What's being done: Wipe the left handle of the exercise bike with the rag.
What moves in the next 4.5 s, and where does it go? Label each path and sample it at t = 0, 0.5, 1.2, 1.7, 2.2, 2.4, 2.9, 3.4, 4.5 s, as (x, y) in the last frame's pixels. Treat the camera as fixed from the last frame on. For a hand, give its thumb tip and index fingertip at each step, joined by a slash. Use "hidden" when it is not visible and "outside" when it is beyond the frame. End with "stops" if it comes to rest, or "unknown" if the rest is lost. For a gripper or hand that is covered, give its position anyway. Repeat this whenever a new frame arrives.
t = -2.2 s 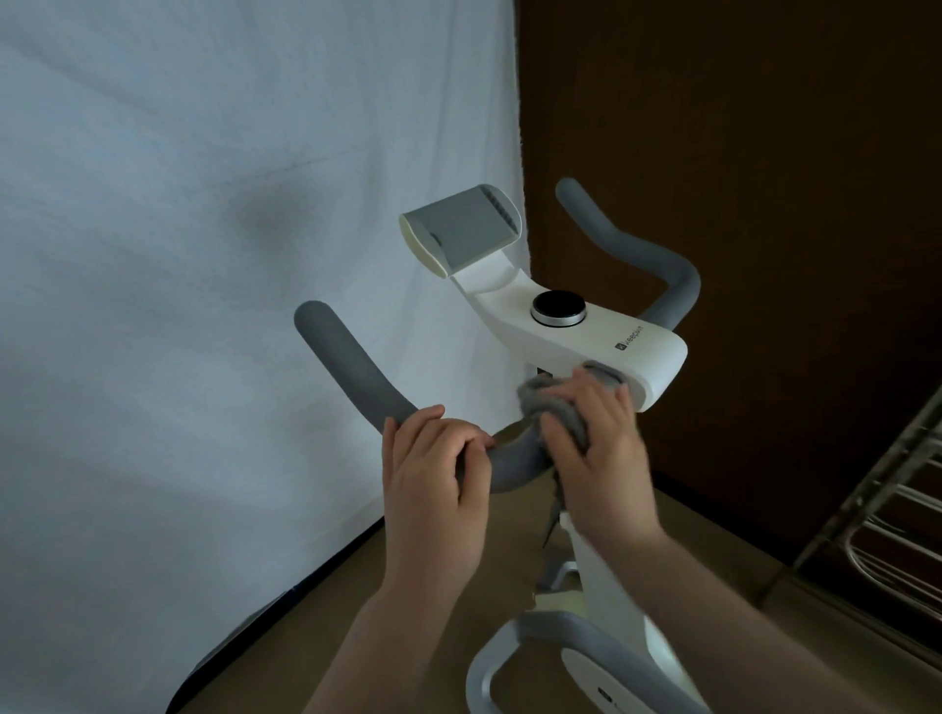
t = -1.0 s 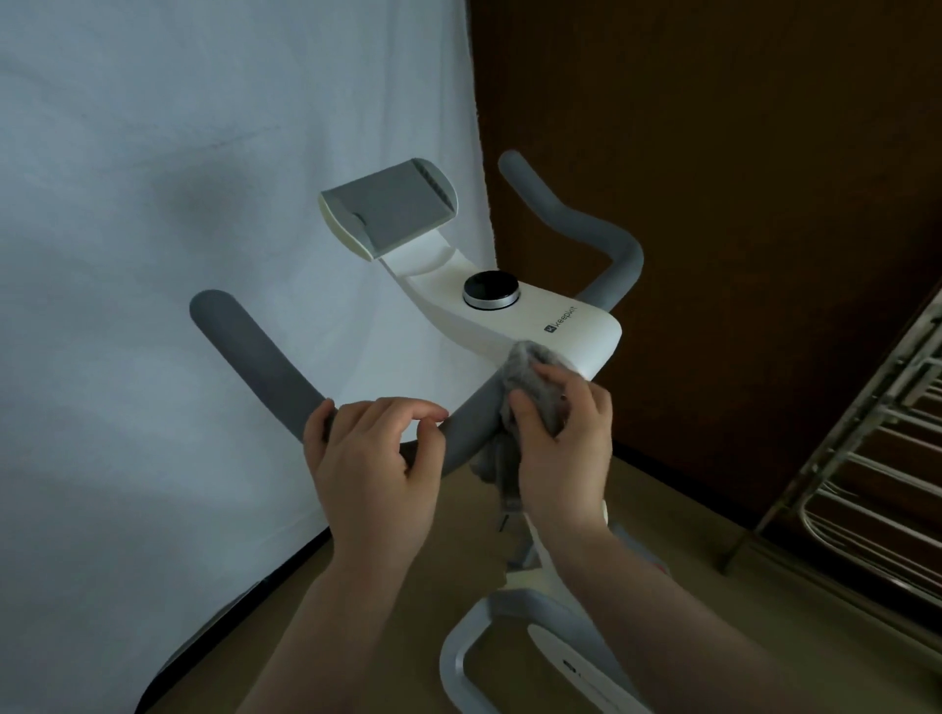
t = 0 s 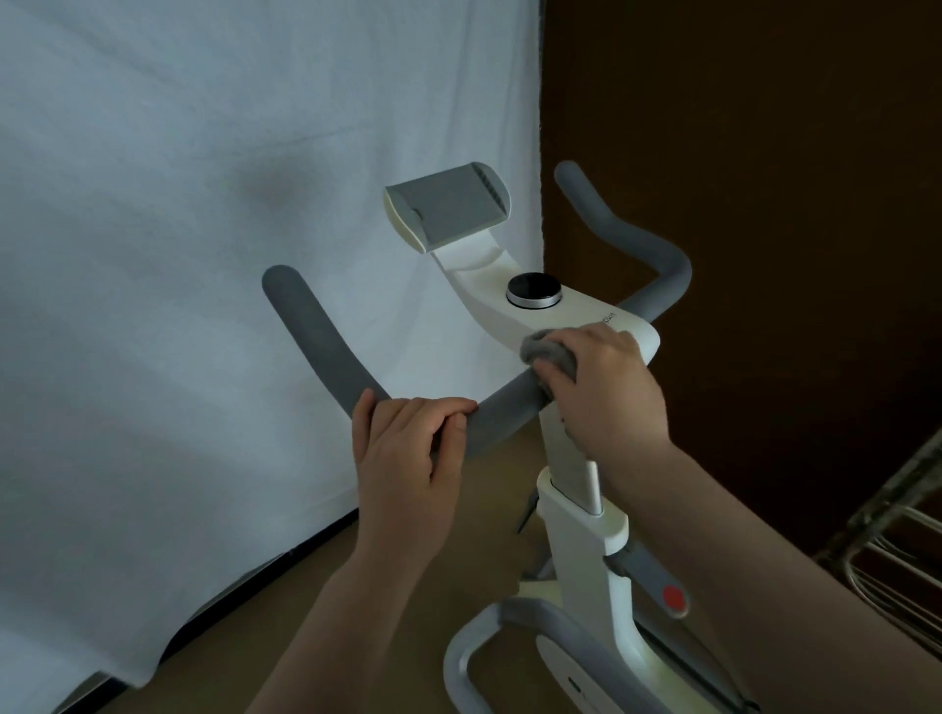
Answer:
gray cleaning rag: (551, 356) (503, 405) (438, 405) (423, 403) (449, 412) (436, 408) (429, 403) (428, 399) (546, 377)
left hand: (451, 408)/(468, 405) (391, 410)/(398, 390) (367, 398)/(386, 378) (368, 400)/(390, 380) (368, 403)/(390, 382) (370, 401)/(392, 383) (368, 403)/(390, 382) (366, 402)/(390, 379) (447, 411)/(465, 415)
right hand: (540, 356)/(545, 338) (470, 384)/(476, 371) (408, 386)/(414, 392) (394, 388)/(405, 392) (416, 398)/(422, 398) (410, 392)/(420, 396) (402, 395)/(406, 401) (405, 400)/(412, 389) (534, 376)/(551, 345)

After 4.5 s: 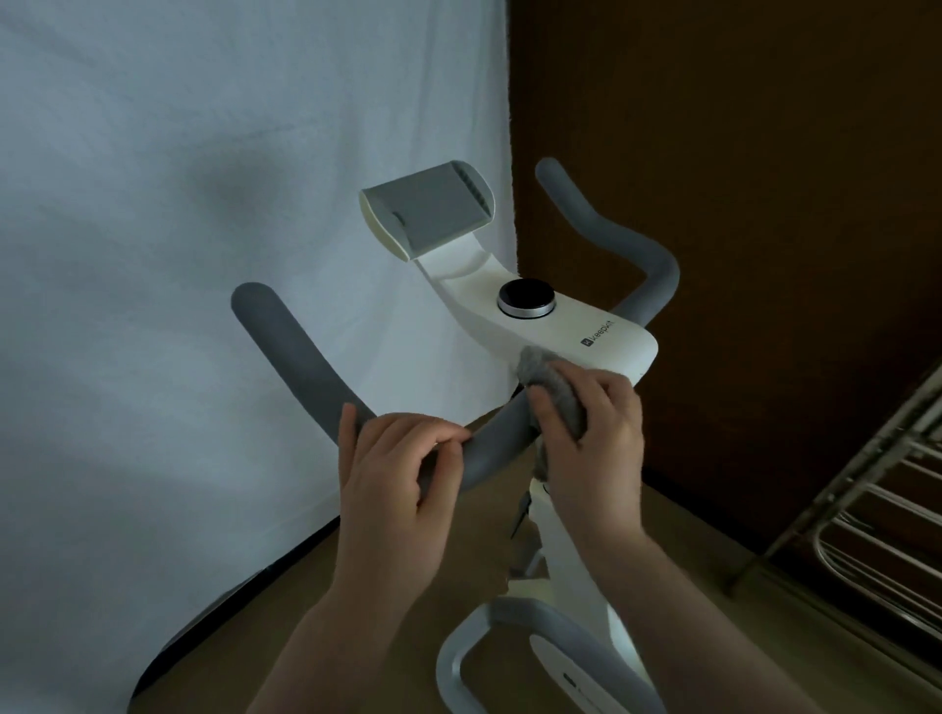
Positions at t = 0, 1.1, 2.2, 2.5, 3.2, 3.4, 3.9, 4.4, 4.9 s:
gray cleaning rag: (551, 395) (442, 463) (381, 448) (363, 446) (329, 405) (325, 401) (301, 358) (241, 293) (257, 317)
left hand: (451, 441)/(468, 442) (375, 468)/(375, 426) (322, 414)/(324, 370) (309, 405)/(318, 362) (283, 376)/(292, 334) (264, 374)/(287, 335) (254, 348)/(257, 302) (208, 311)/(228, 281) (191, 314)/(226, 281)
right hand: (538, 394)/(553, 360) (424, 477)/(419, 439) (360, 471)/(370, 419) (345, 465)/(363, 407) (300, 397)/(318, 356) (290, 402)/(318, 359) (264, 352)/(294, 320) (223, 306)/(232, 254) (227, 303)/(241, 257)

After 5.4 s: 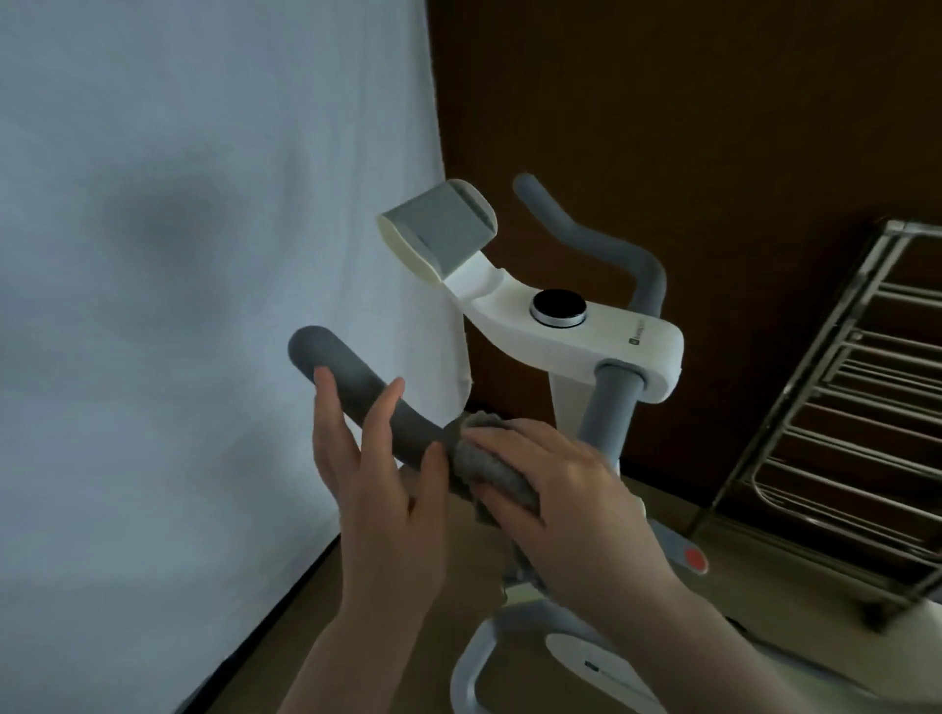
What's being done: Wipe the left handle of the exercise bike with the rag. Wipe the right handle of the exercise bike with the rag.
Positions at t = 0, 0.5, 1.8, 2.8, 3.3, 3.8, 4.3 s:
gray cleaning rag: (490, 465) (622, 393) (689, 339) (622, 316) (631, 331) (666, 334) (640, 328)
left hand: (440, 440)/(404, 382) (625, 438)/(637, 438) (651, 372)/(636, 323) (610, 334)/(583, 313) (628, 348)/(591, 329) (654, 339)/(611, 318) (632, 358)/(596, 322)
right hand: (484, 472)/(460, 438) (625, 403)/(621, 369) (685, 337)/(686, 317) (627, 322)/(615, 324) (635, 337)/(613, 332) (661, 337)/(645, 315) (647, 333)/(615, 325)

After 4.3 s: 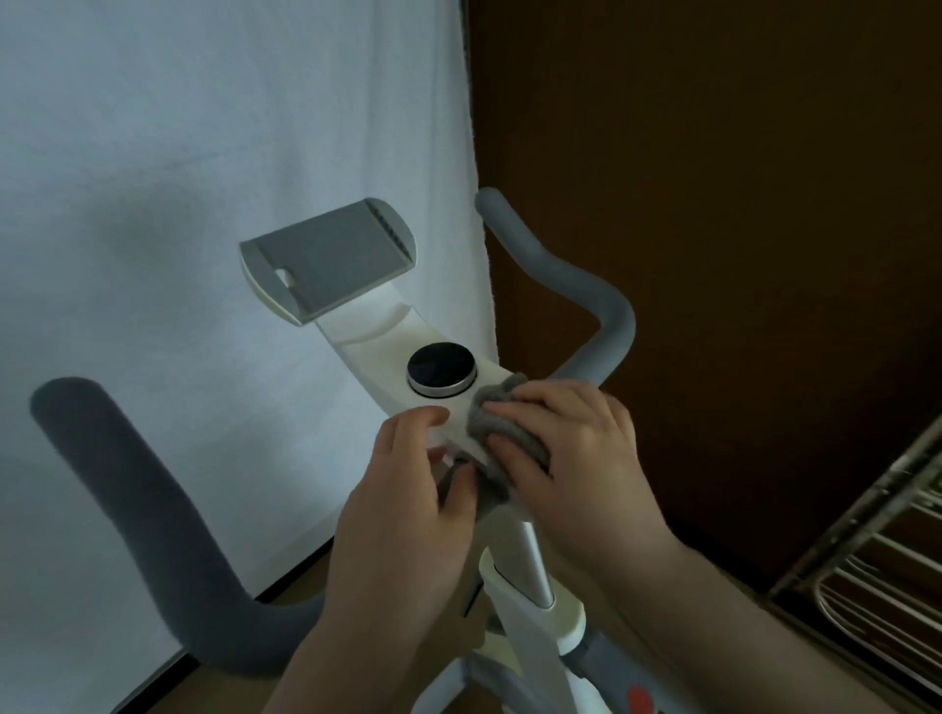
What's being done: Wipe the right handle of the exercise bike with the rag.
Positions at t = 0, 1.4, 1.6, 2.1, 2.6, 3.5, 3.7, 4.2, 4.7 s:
gray cleaning rag: (503, 421) (563, 403) (578, 444) (556, 470) (573, 455) (578, 477) (555, 423) (524, 405) (459, 361)
left hand: (483, 461)/(452, 402) (499, 450)/(486, 407) (505, 461)/(495, 421) (510, 472)/(502, 426) (506, 469)/(505, 416) (521, 474)/(508, 423) (517, 458)/(507, 410) (494, 432)/(447, 381) (500, 403)/(425, 356)
right hand: (498, 433)/(481, 409) (557, 400)/(553, 366) (559, 440)/(574, 398) (540, 458)/(557, 414) (557, 452)/(572, 398) (548, 483)/(579, 432) (541, 441)/(551, 387) (516, 425)/(497, 392) (457, 369)/(441, 361)

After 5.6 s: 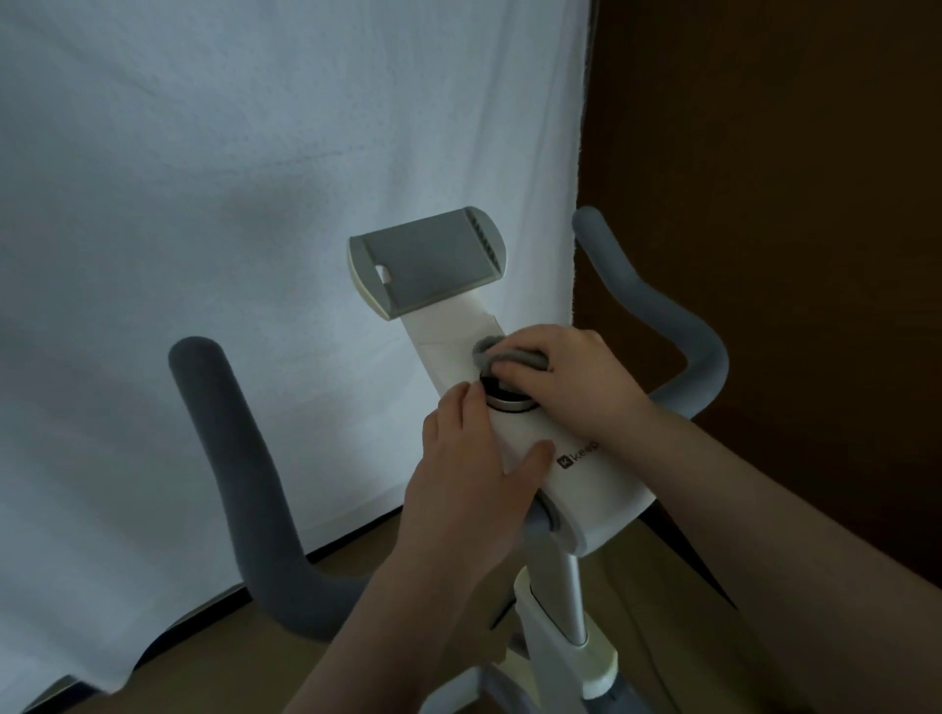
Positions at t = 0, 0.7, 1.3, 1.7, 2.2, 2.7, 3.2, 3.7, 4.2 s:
gray cleaning rag: (508, 359) (506, 349) (539, 375) (542, 368) (539, 403) (546, 383) (500, 364) (474, 370) (465, 354)
left hand: (552, 432)/(488, 361) (542, 449)/(487, 371) (545, 447)/(490, 369) (542, 443)/(487, 367) (550, 446)/(487, 368) (546, 449)/(490, 369) (537, 444)/(487, 379) (525, 440)/(483, 394) (492, 424)/(453, 367)
right hand: (495, 365)/(483, 355) (489, 355)/(486, 352) (530, 380)/(524, 368) (540, 365)/(529, 350) (546, 414)/(538, 415) (537, 380)/(529, 365) (496, 365)/(479, 357) (459, 370)/(447, 374) (455, 354)/(444, 352)

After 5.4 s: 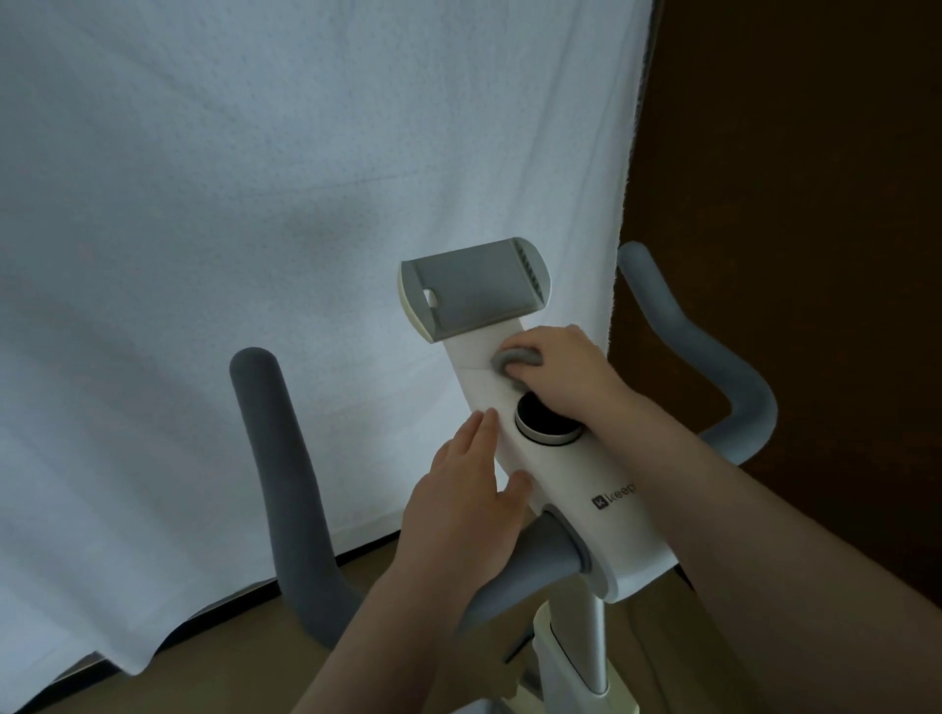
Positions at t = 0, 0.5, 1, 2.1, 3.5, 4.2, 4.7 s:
gray cleaning rag: (518, 364) (570, 368) (575, 467) (691, 443) (696, 458) (720, 479) (741, 465)
left hand: (528, 458)/(492, 390) (527, 456)/(496, 388) (578, 496)/(545, 446) (657, 498)/(643, 453) (633, 460)/(648, 454) (651, 466)/(657, 461) (652, 466)/(658, 455)
right hand: (504, 361)/(485, 354) (564, 359)/(551, 361) (579, 473)/(563, 452) (692, 443)/(681, 425) (710, 446)/(703, 411) (706, 478)/(712, 443) (729, 459)/(730, 428)

